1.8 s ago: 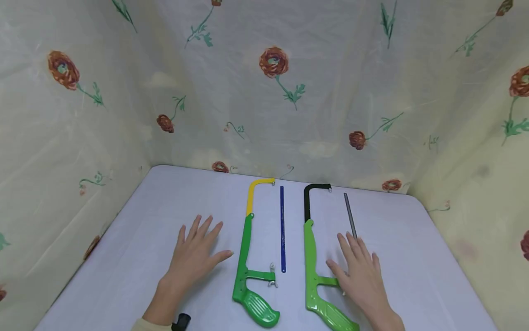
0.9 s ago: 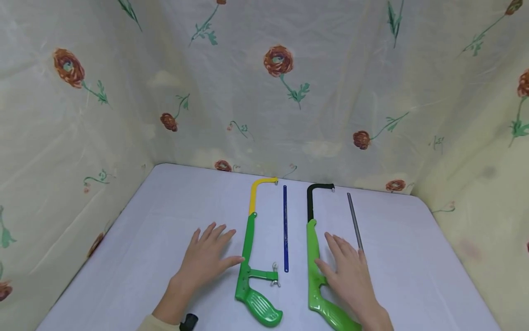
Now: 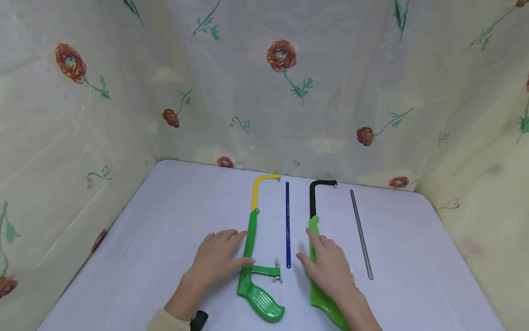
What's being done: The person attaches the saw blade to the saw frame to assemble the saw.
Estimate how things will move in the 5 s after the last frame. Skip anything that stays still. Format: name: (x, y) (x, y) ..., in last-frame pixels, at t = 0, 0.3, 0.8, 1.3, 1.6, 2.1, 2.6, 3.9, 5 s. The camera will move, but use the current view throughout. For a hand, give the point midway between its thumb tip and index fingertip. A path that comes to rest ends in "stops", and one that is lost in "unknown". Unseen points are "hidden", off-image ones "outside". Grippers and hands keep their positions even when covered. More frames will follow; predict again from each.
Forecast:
left hand: (261, 240) (265, 243) (269, 249) (274, 258) (274, 259) (273, 261) stops
right hand: (310, 235) (307, 236) (300, 238) (297, 240) (295, 239) (295, 241) (294, 242) (303, 244) (303, 248)

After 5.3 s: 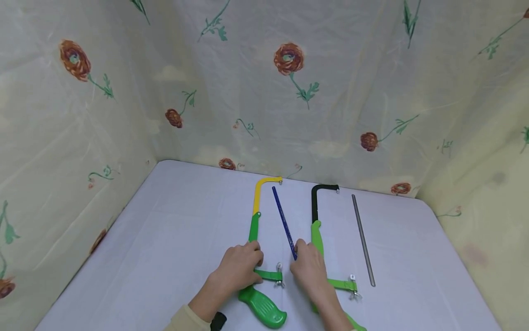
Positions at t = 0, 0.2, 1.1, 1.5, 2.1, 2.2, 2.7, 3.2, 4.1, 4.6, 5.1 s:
right hand: (305, 252) (304, 251) (304, 245) (303, 243) (302, 239) (302, 238) stops

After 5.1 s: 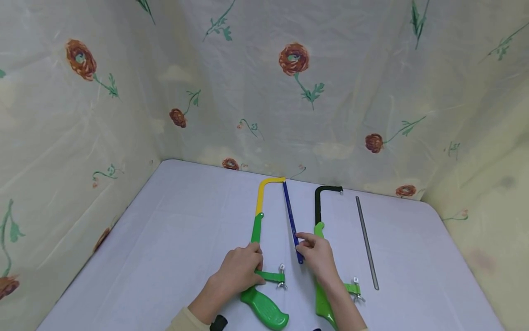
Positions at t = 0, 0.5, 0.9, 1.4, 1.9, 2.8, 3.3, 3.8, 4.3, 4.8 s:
right hand: (304, 236) (302, 237) (299, 240) (294, 243) (291, 244) (290, 246) (291, 247) (290, 247) stops

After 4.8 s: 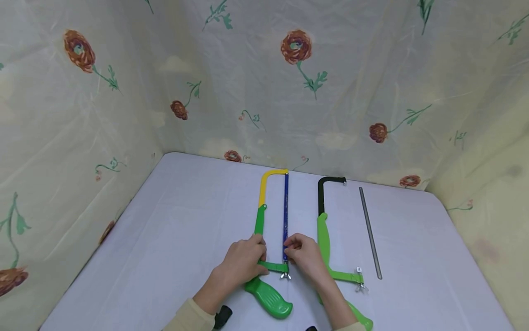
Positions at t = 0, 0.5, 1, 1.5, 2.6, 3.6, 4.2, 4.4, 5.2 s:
right hand: (293, 243) (294, 246) (297, 251) (296, 263) (295, 271) stops

